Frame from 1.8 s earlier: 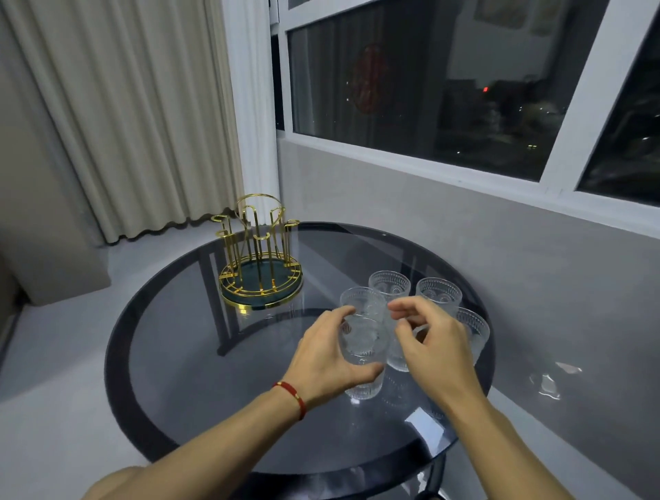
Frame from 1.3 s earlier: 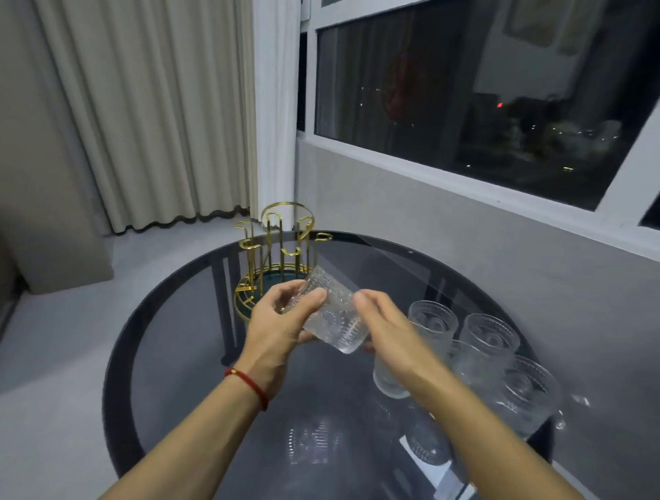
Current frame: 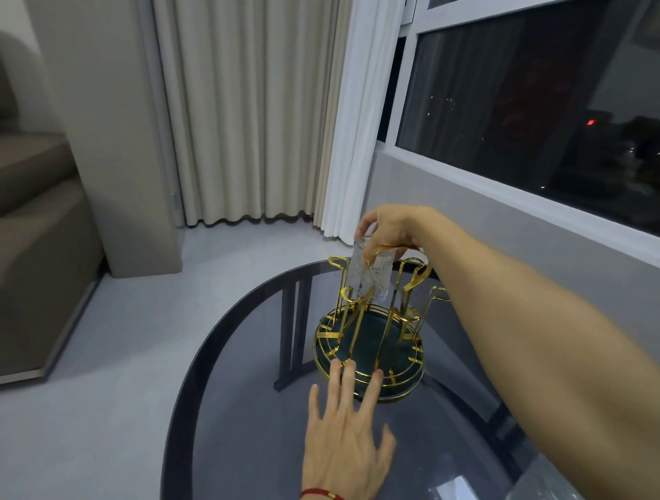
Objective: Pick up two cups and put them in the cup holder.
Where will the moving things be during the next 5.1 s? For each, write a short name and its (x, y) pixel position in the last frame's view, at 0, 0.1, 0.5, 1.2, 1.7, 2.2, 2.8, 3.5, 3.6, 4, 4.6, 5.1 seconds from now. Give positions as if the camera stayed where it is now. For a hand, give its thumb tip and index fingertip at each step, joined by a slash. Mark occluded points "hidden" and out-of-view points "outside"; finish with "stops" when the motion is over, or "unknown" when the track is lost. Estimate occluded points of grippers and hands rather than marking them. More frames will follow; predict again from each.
clear ribbed glass cup: outside outside outside outside outside (458, 424) (510, 257) (424, 259) (419, 265) (409, 281) stops
left hand: (392, 422)/(380, 362) (392, 423)/(381, 362) (390, 423)/(380, 367) outside/(553, 443) outside/(495, 421) (469, 442)/(420, 373) (405, 426)/(384, 373) (407, 427)/(385, 368) (407, 431)/(386, 374) (405, 425)/(385, 366) (456, 461)/(440, 391) outside
right hand: (363, 265)/(358, 242) (364, 268)/(356, 248) (358, 252)/(357, 245) (657, 453)/(638, 432) outside/(595, 466) (482, 414)/(451, 393) (508, 243)/(549, 218) (423, 259)/(425, 223) (418, 267)/(414, 230) (416, 288)/(397, 251) (523, 365)/(499, 332) outside

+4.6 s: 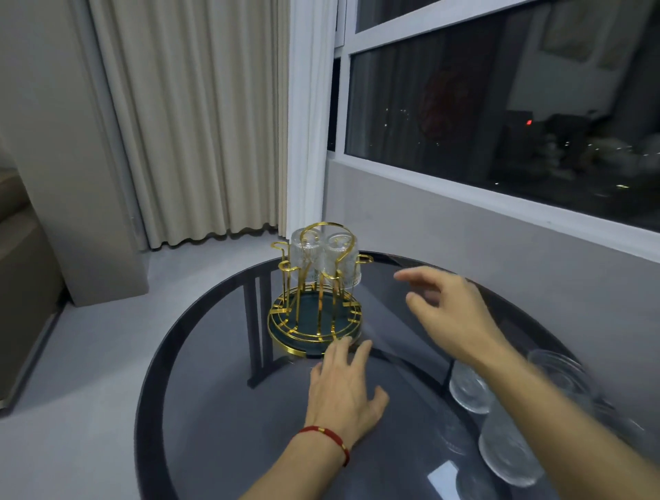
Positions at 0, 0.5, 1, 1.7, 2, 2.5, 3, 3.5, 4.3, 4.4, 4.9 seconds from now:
clear ribbed glass cup: (513, 444) (513, 444) (534, 438) (390, 354) (386, 308) (283, 209) (277, 244) (279, 267) stops
clear ribbed glass cup: (617, 433) (617, 433) (617, 433) (617, 433) (617, 433) (617, 433) (617, 433) (617, 433) (617, 433) (617, 433) (611, 468)
left hand: (381, 384)/(367, 335) (528, 478)/(490, 389) (583, 467)/(516, 395) (393, 352)/(361, 328) (334, 362)/(324, 325) (311, 371)/(315, 329) (303, 370)/(316, 327) (306, 383)/(317, 345) (422, 398)/(403, 336) (446, 412)/(424, 344) (503, 461)/(481, 389)
right hand: (411, 294)/(394, 274) (590, 386)/(578, 366) (605, 406)/(589, 388) (410, 348)/(396, 343) (387, 305)/(410, 272) (275, 194)/(299, 159) (258, 233)/(274, 204) (271, 256)/(277, 240) (460, 349)/(443, 322) (504, 373)/(484, 346) (568, 458)/(640, 405)

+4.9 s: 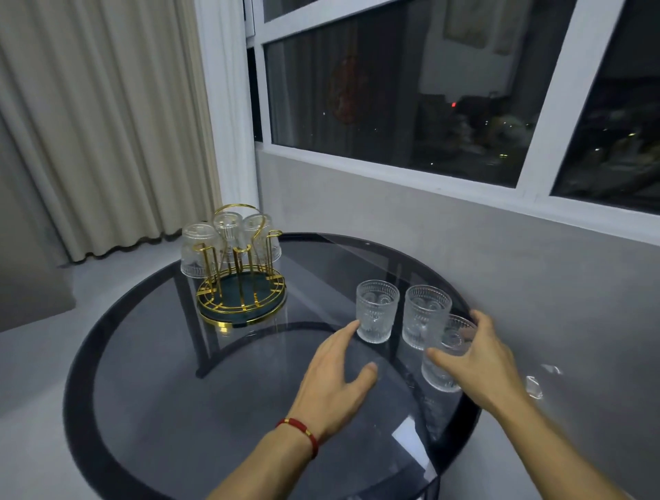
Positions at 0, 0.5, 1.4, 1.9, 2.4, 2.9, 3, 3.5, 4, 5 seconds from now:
clear ribbed glass cup: (450, 353) (358, 356) (233, 234) (202, 245) (205, 268) stops
clear ribbed glass cup: (425, 316) (425, 316) (425, 316) (425, 316) (425, 316) (425, 316) (425, 316) (425, 316) (434, 314) (291, 246)
left hand: (373, 361)/(360, 316) (380, 376)/(367, 320) (251, 341)/(246, 306) (241, 342)/(247, 309) (239, 341)/(246, 311) (245, 346)/(254, 315) (261, 340)/(263, 310) (316, 341)/(316, 300) (323, 342)/(325, 301) (266, 325)/(253, 296)
right hand: (425, 353)/(474, 308) (349, 359)/(371, 289) (239, 218)/(263, 199) (183, 231)/(203, 200) (186, 253)/(206, 228) (202, 261)/(210, 240) (230, 273)/(232, 254) (404, 325)/(459, 286) (415, 316)/(453, 301) (305, 230)/(329, 224)

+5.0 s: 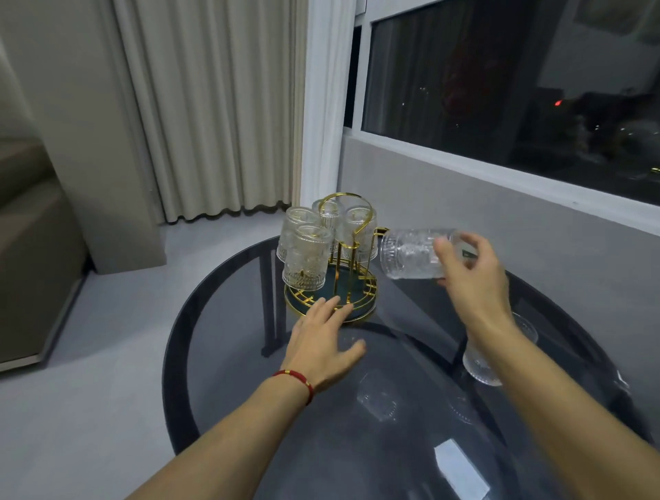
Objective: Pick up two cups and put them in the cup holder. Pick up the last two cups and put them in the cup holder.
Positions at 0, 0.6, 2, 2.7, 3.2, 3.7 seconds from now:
clear ribbed glass cup: (418, 254) (378, 242) (377, 251) stops
clear ribbed glass cup: (497, 353) (497, 353) (446, 339) (399, 285) (361, 235) (344, 270)
left hand: (364, 334)/(350, 297) (349, 345)/(341, 302) (454, 388)/(430, 316) (381, 355)/(360, 296) (347, 356)/(340, 310) (337, 350)/(333, 310)
right hand: (438, 237)/(457, 232) (366, 222)/(398, 203) (433, 343)/(472, 293) (426, 278)/(429, 261) (352, 219)/(365, 191) (331, 251)/(335, 231)

